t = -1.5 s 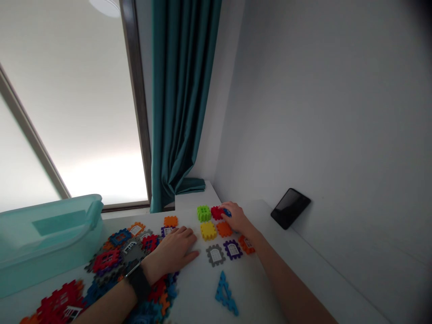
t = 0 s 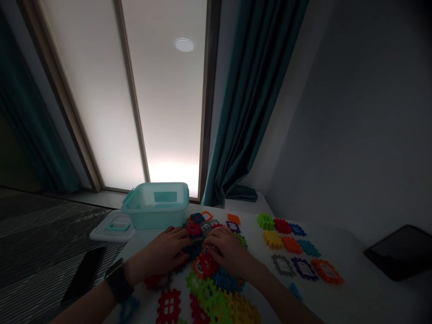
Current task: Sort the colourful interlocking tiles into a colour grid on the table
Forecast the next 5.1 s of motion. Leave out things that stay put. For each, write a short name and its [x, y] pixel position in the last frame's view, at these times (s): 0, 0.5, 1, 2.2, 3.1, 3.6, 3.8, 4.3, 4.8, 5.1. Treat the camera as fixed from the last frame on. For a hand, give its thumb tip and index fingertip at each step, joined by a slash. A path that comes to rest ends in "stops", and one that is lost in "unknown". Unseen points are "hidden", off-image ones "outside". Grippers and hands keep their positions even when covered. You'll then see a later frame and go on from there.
light blue triangular tile: [128, 308] [128, 308] [125, 309] [209, 248] [226, 261] [227, 256] [227, 256] [227, 257] [227, 254] [227, 252]
left hand: [187, 256]/[193, 251] [125, 302]/[138, 290] [114, 310]/[131, 299] [201, 258]/[202, 252] [214, 266]/[217, 261] [213, 257]/[216, 256] [215, 258]/[216, 258] [214, 261]/[216, 260] [212, 257]/[215, 257] [211, 257]/[215, 257]
right hand: [208, 250]/[204, 250] [174, 278]/[167, 278] [174, 283]/[162, 280] [227, 269]/[221, 262] [237, 267]/[233, 266] [238, 264]/[235, 263] [239, 264]/[235, 261] [240, 264]/[235, 260] [243, 263]/[237, 262] [245, 263]/[237, 260]

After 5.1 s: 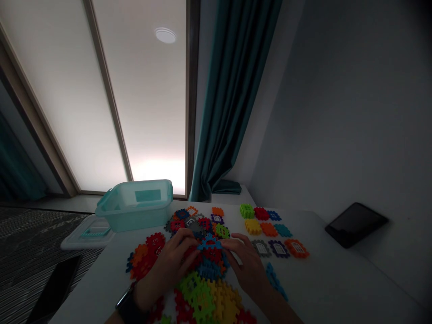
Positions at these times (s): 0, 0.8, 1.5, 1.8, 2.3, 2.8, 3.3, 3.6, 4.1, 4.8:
light blue triangular tile: [210, 243] [207, 253] [212, 246] [208, 245] [211, 246] [204, 245] [206, 257] [209, 255] [201, 242] [211, 260]
left hand: [194, 249]/[198, 249] [196, 241]/[191, 253] [203, 259]/[199, 258] [201, 252]/[201, 253] [203, 260]/[202, 251] [194, 250]/[199, 243] [195, 257]/[204, 251] [198, 256]/[203, 251] [193, 241]/[193, 249] [201, 262]/[204, 263]
right hand: [226, 251]/[219, 249] [222, 253]/[215, 251] [227, 249]/[223, 251] [219, 255]/[217, 260] [225, 254]/[222, 257] [214, 265]/[209, 252] [216, 272]/[209, 248] [216, 271]/[212, 247] [217, 257]/[212, 246] [219, 255]/[218, 259]

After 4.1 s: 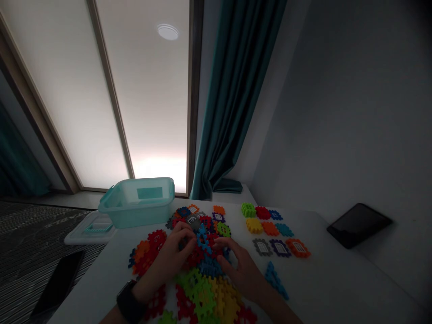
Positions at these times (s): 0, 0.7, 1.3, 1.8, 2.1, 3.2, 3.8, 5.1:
light blue triangular tile: [203, 240] [212, 258] [207, 244] [209, 252] [211, 254] [244, 267] [274, 273] [273, 277]
left hand: [195, 238]/[195, 247] [203, 259]/[206, 261] [198, 248]/[200, 249] [198, 251]/[203, 249] [200, 253]/[204, 252] [232, 268]/[236, 270] [265, 277]/[266, 274] [264, 282]/[262, 278]
right hand: [219, 255]/[214, 244] [221, 253]/[220, 257] [216, 263]/[212, 262] [217, 269]/[212, 241] [222, 271]/[212, 244] [261, 290]/[244, 262] [287, 284]/[283, 279] [288, 298]/[284, 299]

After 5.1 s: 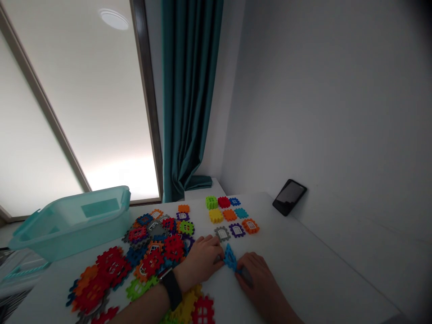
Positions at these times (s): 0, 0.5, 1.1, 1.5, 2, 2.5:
left hand: [223, 265]/[222, 263] [223, 262]/[221, 260] [222, 262]/[222, 260] [219, 261]/[218, 258] [198, 262]/[198, 261] [165, 284]/[171, 284]
right hand: [242, 272]/[239, 274] [241, 268]/[238, 273] [242, 270]/[237, 273] [243, 270]/[238, 270] [231, 273]/[225, 271] [191, 323]/[180, 305]

